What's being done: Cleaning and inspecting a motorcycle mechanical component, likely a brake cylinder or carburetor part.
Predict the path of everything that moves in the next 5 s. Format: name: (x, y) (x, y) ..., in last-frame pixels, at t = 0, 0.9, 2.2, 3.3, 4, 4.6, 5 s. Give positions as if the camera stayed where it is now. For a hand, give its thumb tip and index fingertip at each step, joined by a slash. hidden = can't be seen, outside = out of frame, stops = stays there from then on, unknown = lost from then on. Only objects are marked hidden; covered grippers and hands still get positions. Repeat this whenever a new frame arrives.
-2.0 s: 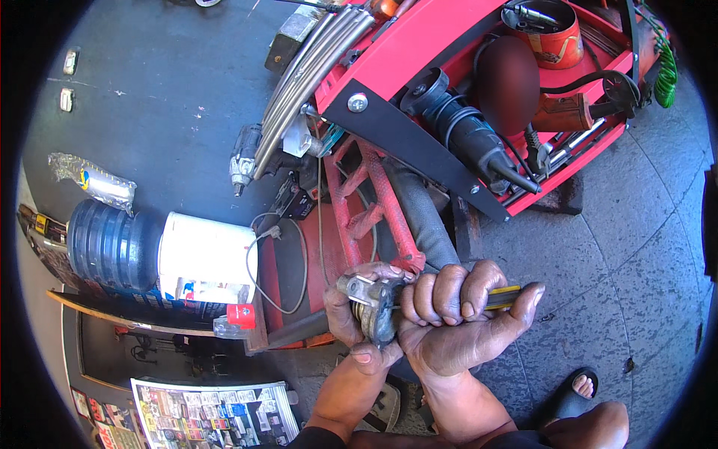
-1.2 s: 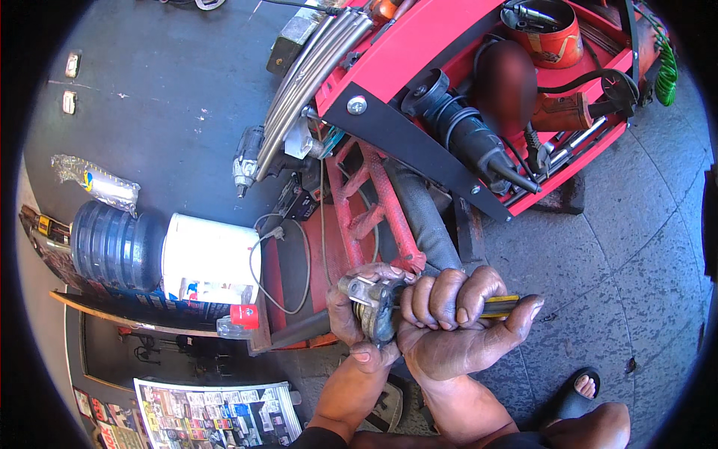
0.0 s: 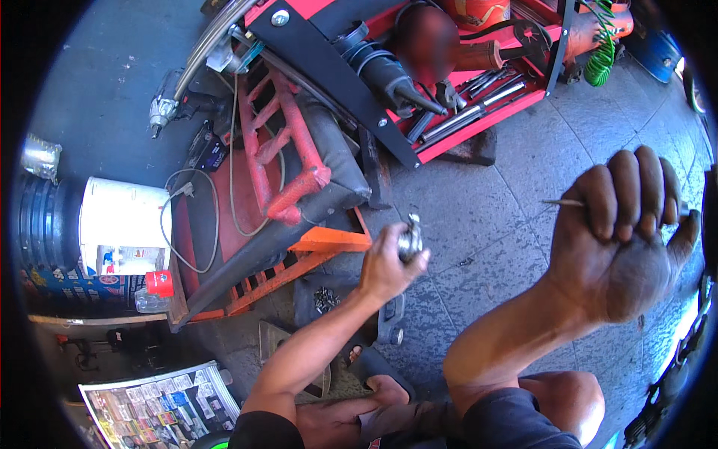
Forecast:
round metal pump housing: (411, 239) (276, 284) (277, 262) (429, 348) (423, 360) (347, 337) (342, 345)
yellow and black screwdriver: (628, 207) (343, 314) (309, 316) (385, 261) (378, 305) (373, 339) (381, 346)
left hand: (427, 250)/(408, 228) (203, 274)/(289, 232) (209, 281)/(271, 233) (441, 346)/(437, 354) (432, 359)/(435, 359) (339, 351)/(360, 321) (338, 351)/(347, 327)
right hand: (695, 202)/(670, 215) (341, 321)/(300, 280) (280, 334)/(263, 265) (375, 283)/(396, 274) (380, 312)/(373, 305) (367, 340)/(353, 339) (370, 343)/(354, 338)

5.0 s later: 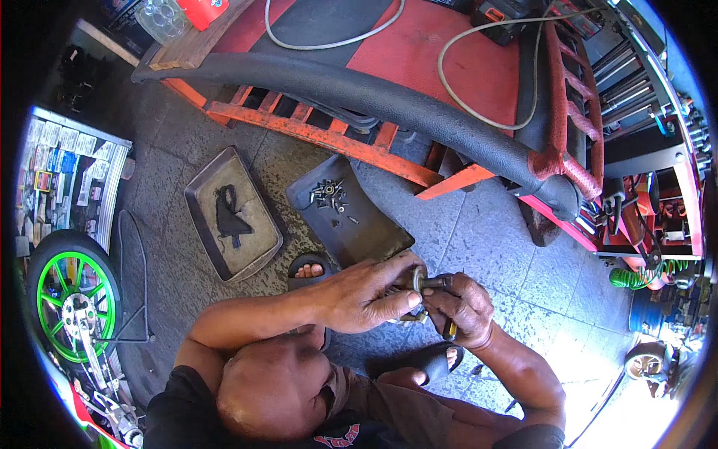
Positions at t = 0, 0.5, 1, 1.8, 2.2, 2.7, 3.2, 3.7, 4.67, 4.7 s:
round metal pump housing: (413, 294) (403, 297) (409, 304) (385, 313) (378, 292) (381, 277) hidden hidden (309, 227) (311, 234)
yellow and black screwdriver: (449, 322) (455, 325) (437, 331) (435, 309) (471, 325) (520, 300) hidden hidden hidden hidden
left hand: (419, 303)/(421, 276) (407, 319)/(410, 271) (403, 329)/(414, 281) (389, 326)/(404, 292) (381, 308)/(388, 274) (385, 296)/(390, 268) (370, 251)/(376, 236) (355, 204)/(355, 191) (308, 234)/(312, 218) (314, 236)/(320, 220)
right hand: (418, 305)/(431, 296) (428, 307)/(438, 282) (427, 322)/(428, 300) (428, 306)/(423, 319) (465, 321)/(468, 323) (528, 292)/(510, 302) unknown

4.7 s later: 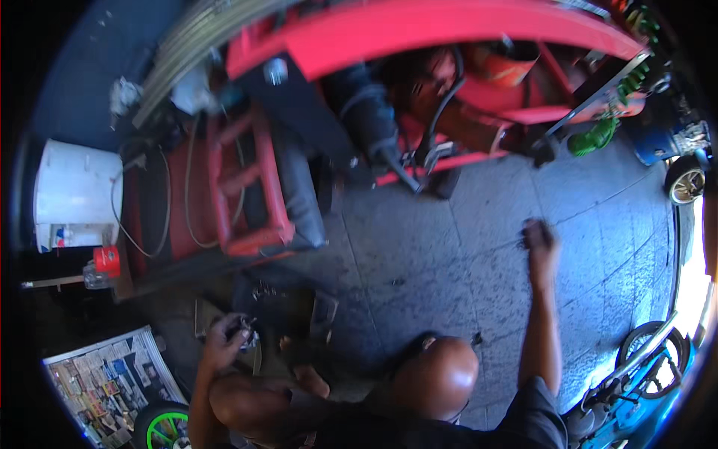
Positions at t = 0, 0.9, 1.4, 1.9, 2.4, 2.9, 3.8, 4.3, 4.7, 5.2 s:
round metal pump housing: (242, 335) (249, 351) (269, 344) (276, 352) (288, 364) hidden hidden hidden hidden hidden
left hand: (243, 335)/(244, 322) (253, 356)/(255, 339) (279, 353)/(279, 333) (229, 376)/(237, 349) (297, 372)/(291, 344) (297, 313)/(295, 317) (188, 436)/outside (143, 386)/(200, 429) (133, 426)/outside unknown
right hand: (533, 222)/(527, 223) (466, 332)/(477, 334) (479, 306)/(485, 304) outside (525, 368)/(515, 371) (547, 430)/(541, 431) (569, 80)/(580, 74) (571, 92)/(575, 80) (563, 87)/(567, 88) unknown

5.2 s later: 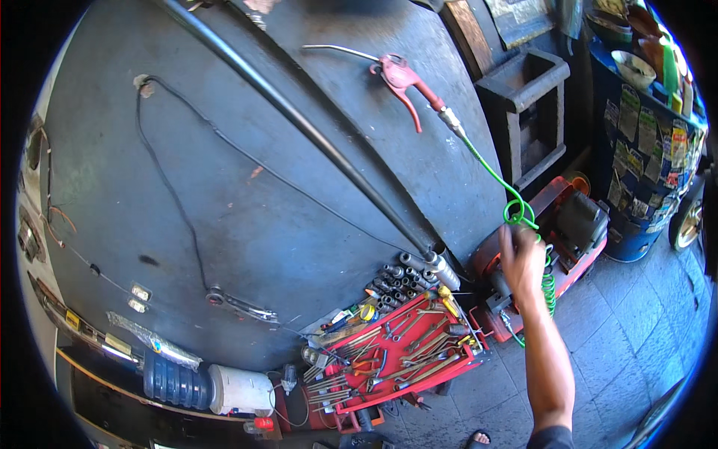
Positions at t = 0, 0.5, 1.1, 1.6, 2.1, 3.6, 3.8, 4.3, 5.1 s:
round metal pump housing: hidden hidden (495, 405) (480, 419) (473, 421) (473, 422) (473, 421) (470, 414) (469, 422)
red air blow gun: (402, 81) (483, 76) outside outside outside outside outside outside outside
green coiled air hose: (546, 275) (546, 280) (526, 409) (520, 399) (527, 435) (508, 419) (530, 432) (513, 430) (525, 436)
left hand: outside outside (493, 386)/(497, 388) (486, 399)/(488, 402) (480, 407)/(483, 406) (479, 399)/(491, 408) (476, 399)/(487, 407) (472, 393)/(471, 399) (472, 403)/(472, 408)
right hand: (498, 242)/(508, 238) (471, 80)/(470, 90) outside outside outside outside outside outside outside

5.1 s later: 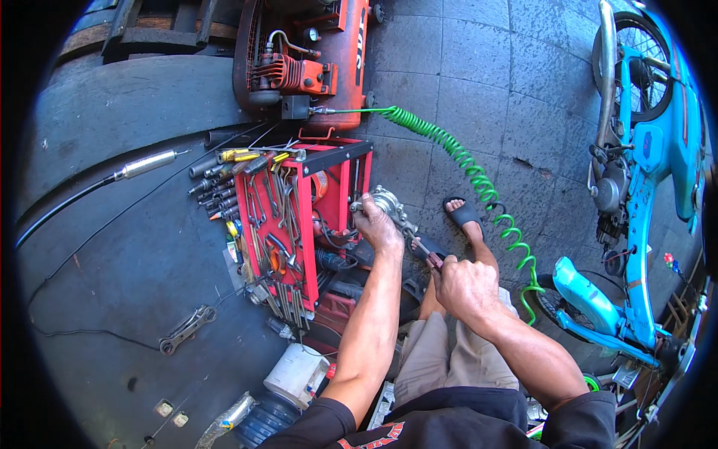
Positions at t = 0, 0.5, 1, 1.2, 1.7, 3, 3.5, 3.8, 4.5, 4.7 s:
round metal pump housing: (388, 209) (394, 202) (396, 209) (395, 213) (389, 211) (387, 215) (388, 218) (391, 220) (382, 225) (388, 233)
red air blow gun: (434, 262) (448, 266) (449, 243) (446, 243) (442, 239) (440, 243) (435, 239) (441, 237) (452, 243) (447, 250)
green coiled air hose: (469, 168) (442, 184) (464, 166) (440, 175) (449, 158) (452, 167) (438, 176) (453, 173) (432, 171) (446, 174)
left hand: (364, 193)/(374, 196) (370, 187)/(378, 187) (386, 188)/(383, 192) (387, 191)/(383, 200) (388, 194)/(378, 204) (386, 199)/(376, 185) (386, 198)/(383, 188) (380, 197)/(383, 195) (361, 201)/(385, 204) (364, 204)/(394, 214)
right hand: (441, 274)/(453, 274) (452, 277)/(463, 274) (447, 255)/(463, 260) (448, 253)/(462, 257) (440, 250)/(457, 255) (439, 254)/(456, 258) (435, 253)/(453, 257) (439, 252)/(456, 254) (447, 256)/(461, 261) (447, 260)/(459, 264)

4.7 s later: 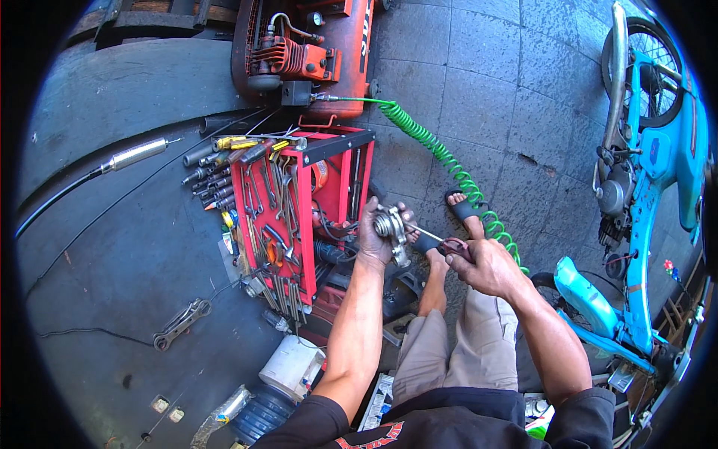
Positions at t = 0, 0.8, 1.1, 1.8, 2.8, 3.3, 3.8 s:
red air blow gun: (453, 248) (441, 260) (439, 248) (440, 252) (438, 261) (437, 257) (431, 259)
green coiled air hose: (455, 168) (470, 170) (474, 172) (450, 180) (455, 173) (465, 163) (467, 165)
left hand: (367, 197)/(398, 208) (371, 216)/(391, 208) (378, 220)/(397, 211) (380, 221)/(398, 215) (365, 216)/(382, 205) (368, 218)/(385, 208) (360, 213)/(378, 205)
right hand: (454, 259)/(465, 263) (445, 269)/(461, 267) (443, 261)/(460, 259) (436, 269)/(453, 269) (438, 278)/(449, 272) (440, 268)/(450, 257) (435, 271)/(451, 266)

